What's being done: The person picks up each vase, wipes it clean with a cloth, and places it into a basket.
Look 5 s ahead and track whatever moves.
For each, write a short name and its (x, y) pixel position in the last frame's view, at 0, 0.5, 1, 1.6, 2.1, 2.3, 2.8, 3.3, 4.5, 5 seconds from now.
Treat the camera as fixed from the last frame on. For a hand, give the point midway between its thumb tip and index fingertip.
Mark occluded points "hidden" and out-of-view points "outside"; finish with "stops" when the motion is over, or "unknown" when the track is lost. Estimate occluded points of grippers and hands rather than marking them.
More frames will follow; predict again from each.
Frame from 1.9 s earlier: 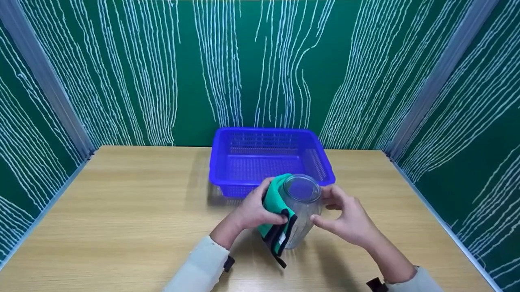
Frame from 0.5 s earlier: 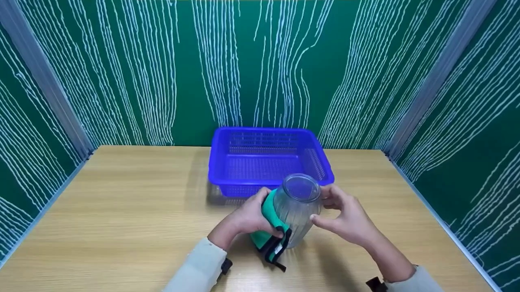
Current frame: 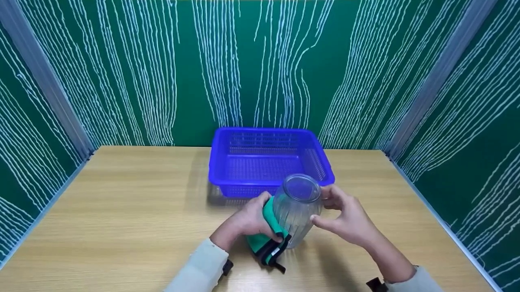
green cloth with black trim: (270, 232) (269, 234) (269, 235) (270, 226) (275, 212) (276, 210) (276, 213) (275, 215) (271, 226) (269, 230)
left hand: (289, 221) (288, 224) (288, 224) (289, 210) (293, 192) (296, 189) (296, 190) (296, 194) (293, 210) (292, 215)

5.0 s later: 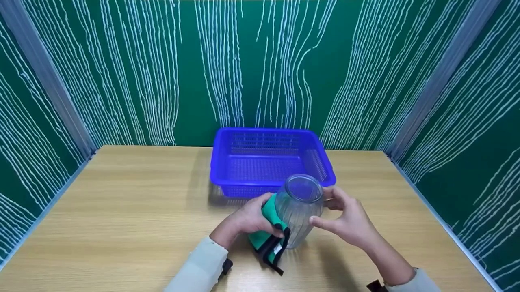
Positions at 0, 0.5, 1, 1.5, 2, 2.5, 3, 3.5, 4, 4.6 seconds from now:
green cloth with black trim: (271, 230) (270, 233) (269, 235) (269, 235) (273, 223) (276, 210) (277, 211) (276, 216) (273, 223) (272, 226)
left hand: (293, 216) (292, 218) (292, 221) (291, 219) (291, 204) (294, 190) (297, 190) (295, 195) (293, 206) (292, 211)

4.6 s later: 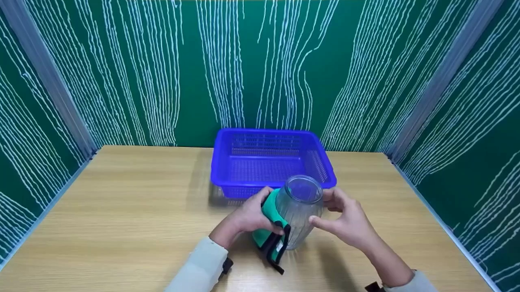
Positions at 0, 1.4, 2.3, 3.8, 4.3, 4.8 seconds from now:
green cloth with black trim: (272, 227) (269, 234) (268, 236) (274, 212) stops
left hand: (292, 213) (290, 222) (289, 226) (292, 191) stops

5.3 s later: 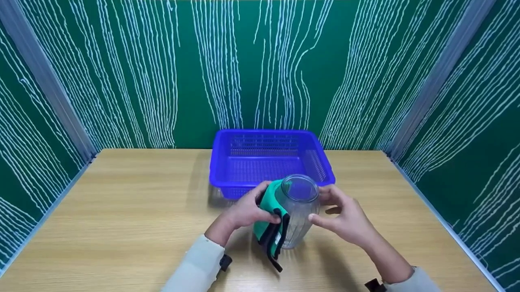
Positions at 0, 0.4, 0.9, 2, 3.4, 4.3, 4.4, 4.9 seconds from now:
green cloth with black trim: (271, 221) (272, 224) (269, 229) (267, 236) (271, 212) (272, 216) (272, 218) (269, 226)
left hand: (291, 201) (290, 207) (289, 214) (287, 225) (290, 191) (293, 194) (292, 196) (290, 209)

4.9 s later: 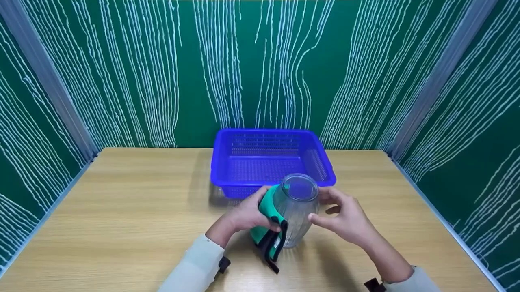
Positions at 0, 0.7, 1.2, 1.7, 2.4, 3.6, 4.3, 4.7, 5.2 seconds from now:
green cloth with black trim: (270, 225) (267, 233) (266, 234) (267, 226) (271, 211) (275, 211) (273, 215) (272, 218) (268, 224)
left hand: (291, 208) (289, 219) (288, 219) (288, 208) (292, 190) (296, 192) (294, 196) (293, 201) (291, 210)

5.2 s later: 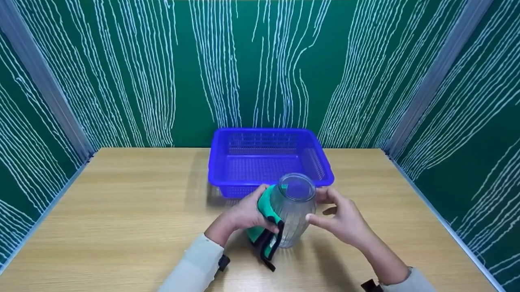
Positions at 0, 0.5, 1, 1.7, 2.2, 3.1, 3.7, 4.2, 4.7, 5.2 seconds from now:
green cloth with black trim: (266, 224) (263, 230) (263, 234) (263, 231) (265, 220) (274, 211) (273, 216) (270, 222) (267, 227) (266, 231)
left hand: (289, 209) (288, 217) (287, 221) (285, 215) (285, 201) (296, 189) (293, 197) (291, 203) (290, 212) (289, 218)

